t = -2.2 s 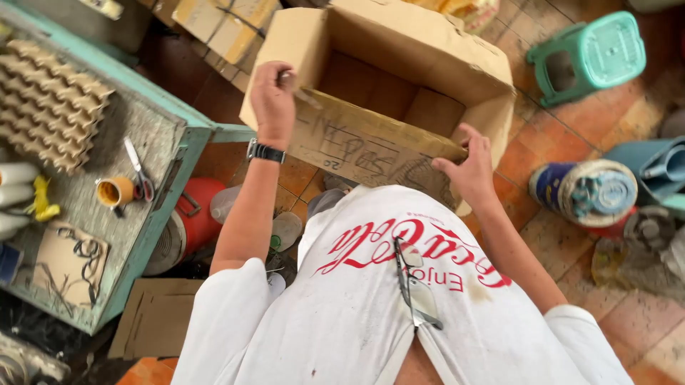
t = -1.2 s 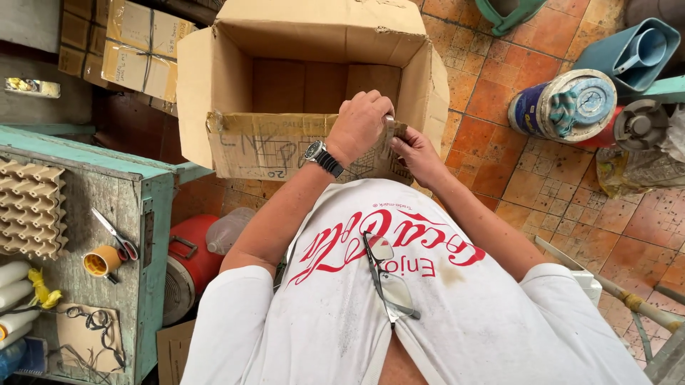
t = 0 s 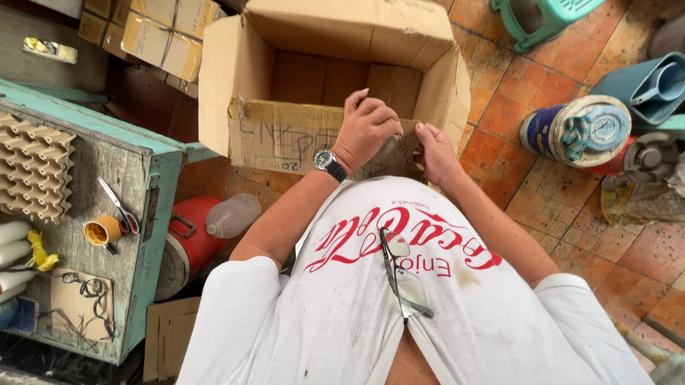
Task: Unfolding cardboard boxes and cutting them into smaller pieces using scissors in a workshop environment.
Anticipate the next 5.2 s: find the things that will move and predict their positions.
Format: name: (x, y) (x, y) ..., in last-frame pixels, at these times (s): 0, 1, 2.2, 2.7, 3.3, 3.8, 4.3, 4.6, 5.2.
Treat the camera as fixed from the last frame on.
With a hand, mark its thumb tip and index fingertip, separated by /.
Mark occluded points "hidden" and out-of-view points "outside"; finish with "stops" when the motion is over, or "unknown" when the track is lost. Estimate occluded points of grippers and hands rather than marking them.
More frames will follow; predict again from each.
large open cardboard box: (334, 86) (332, 92) (333, 94) (323, 99) (329, 100) (327, 98) (315, 100) (311, 100) (321, 97)
strip of brown packing tape: (310, 114) (166, 112) (172, 236) (185, 206) (220, 182) (228, 194) (229, 211) (222, 218) (332, 155)
left hand: (405, 127)/(395, 130) (26, 117)/(42, 113) (133, 225)/(132, 226) (144, 192)/(146, 194) (204, 154)/(208, 158) (214, 171)/(219, 169) (218, 190)/(222, 187) (213, 193)/(216, 190) (347, 96)/(352, 112)
right hand: (416, 125)/(408, 129) (409, 115)/(405, 122) outside (417, 74)/(421, 87) (417, 105)/(419, 93) (412, 84)/(414, 81) (352, 68)/(343, 64) (355, 81)/(358, 75) (367, 85)/(362, 83)

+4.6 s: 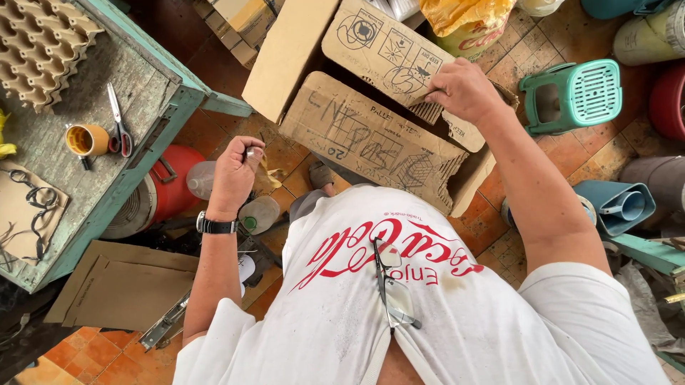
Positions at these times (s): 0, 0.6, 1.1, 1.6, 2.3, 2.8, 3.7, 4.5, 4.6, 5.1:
large open cardboard box: (377, 102) (387, 102) stops
strip of brown packing tape: (269, 176) (388, 159) (393, 162) (398, 164) (396, 163) (395, 162) (391, 161) (406, 160) stops
left hand: (258, 149)/(263, 148) (412, 111)/(408, 127) (431, 106)/(421, 111) (426, 117)/(416, 125) (430, 117)/(417, 123) (428, 117)/(418, 124) (421, 115)/(412, 126) (429, 124)/(420, 128) stops
right hand: (426, 102)/(430, 98) (434, 110)/(432, 106) (435, 153)/(439, 125) (451, 148)/(453, 134) (446, 129)/(448, 135) (446, 136)/(448, 140) (439, 135)/(442, 131) (447, 149)/(442, 137) (447, 153)/(444, 137) (464, 150)/(485, 133)

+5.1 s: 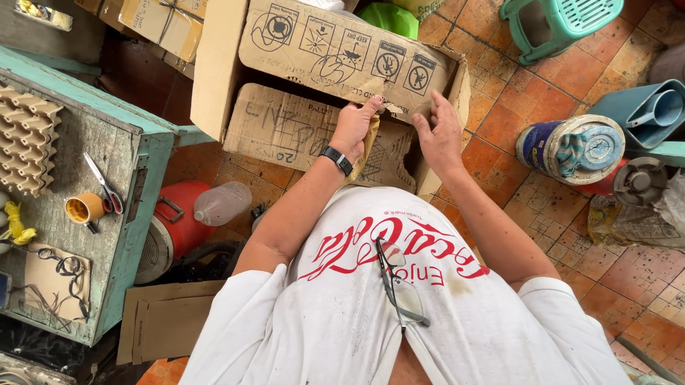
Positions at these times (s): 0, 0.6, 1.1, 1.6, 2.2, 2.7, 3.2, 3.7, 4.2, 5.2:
large open cardboard box: (332, 90) (332, 92) (324, 90) (313, 80) (312, 83) (299, 99) (326, 132) (328, 116) stops
strip of brown packing tape: (368, 142) (368, 146) (358, 154) (301, 172) (213, 218) (197, 204) (223, 261) (316, 263) (390, 267) (396, 257)
left hand: (379, 102)/(372, 103) (384, 107)/(376, 105) (398, 111)/(392, 104) (321, 154)/(324, 136) (198, 187)/(197, 181) (174, 191)/(183, 187) (197, 252)/(200, 246) (316, 255)/(321, 246) (390, 265)/(398, 263) (400, 289)/(391, 251)
right hand: (415, 116)/(433, 91) (395, 114)/(445, 76) (395, 123)/(412, 76) (426, 28)/(418, 22) (364, 73)/(371, 53) (359, 158)/(367, 159) (327, 235)/(330, 229) (345, 302)/(327, 251) (395, 244)/(390, 229) (404, 237)/(403, 233)

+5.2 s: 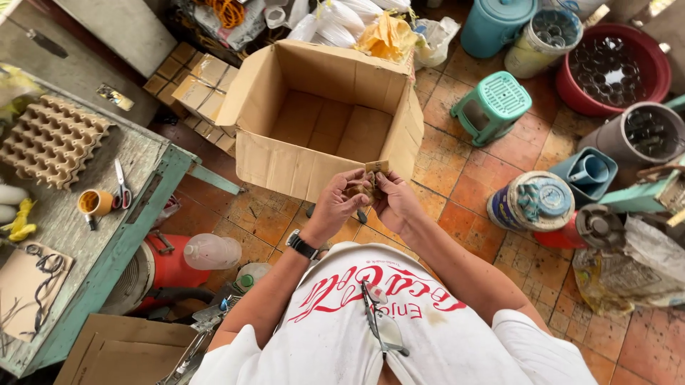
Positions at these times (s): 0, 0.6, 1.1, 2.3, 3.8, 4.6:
strip of brown packing tape: (369, 184) (352, 182) hidden hidden (161, 125) (25, 92)
left hand: (372, 198)/(364, 169) (335, 168)/(345, 166) (371, 177)/(373, 173) (370, 176)/(371, 171) (182, 314)/(187, 306) (188, 363)/(189, 357)
right hand: (376, 175)/(375, 172) (342, 204)/(339, 188) (356, 207)/(344, 171) (360, 189)/(353, 178) (161, 122)/(149, 116) (7, 85)/outside

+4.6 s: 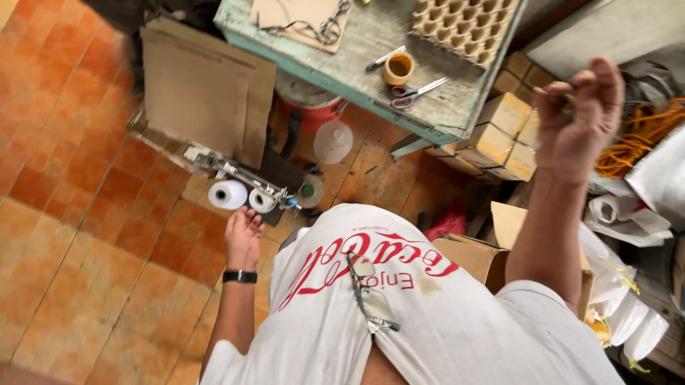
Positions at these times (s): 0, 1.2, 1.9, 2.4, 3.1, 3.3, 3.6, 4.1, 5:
flattened printed cardboard box: (205, 94) (205, 94) (205, 94) (205, 94) (205, 94) (194, 82) (187, 88) (193, 95) (361, 82)
left hand: (240, 212)/(245, 208) (247, 158)/(250, 156) (287, 138)/(291, 139) (281, 119)/(278, 119) (257, 87)/(251, 75) (249, 89)/(246, 77) (236, 93)/(236, 97) (217, 87)/(218, 90) (344, 58)/(349, 57)
right hand: (578, 83)/(599, 61) outside (442, 78)/(434, 92) (420, 123)/(421, 116) (424, 128)/(427, 121) (423, 129)/(426, 122) (423, 130)/(427, 123) (421, 126)/(426, 119) (385, 127)/(405, 77)

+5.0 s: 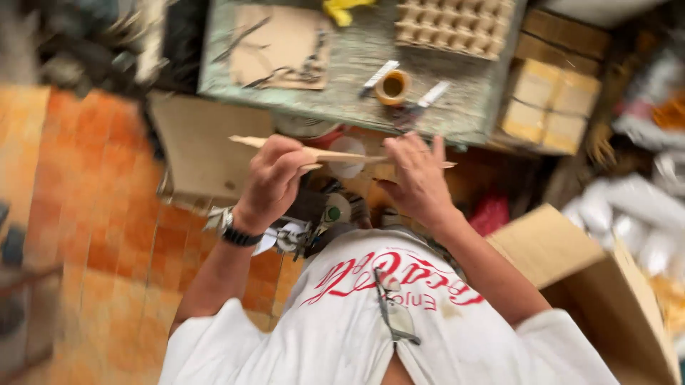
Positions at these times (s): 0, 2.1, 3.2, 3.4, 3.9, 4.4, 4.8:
large open cardboard box: (594, 299) (594, 299) (594, 299) (594, 299) (594, 299) (544, 300) (529, 292)
flattened printed cardboard box: (342, 156) (571, 357) (544, 330) (533, 325) (537, 321) (534, 329) (541, 350)
left hand: (311, 164)/(317, 159) (330, 146)/(331, 138) (467, 271)/(481, 268) (486, 306)/(499, 296) (481, 309)/(501, 293) (478, 305)/(496, 288) (479, 308)/(496, 289)
right hand: (381, 184)/(387, 141) outside outside/(512, 380) (512, 381)/(496, 382) (511, 378)/(492, 377) outside/(488, 380) outside

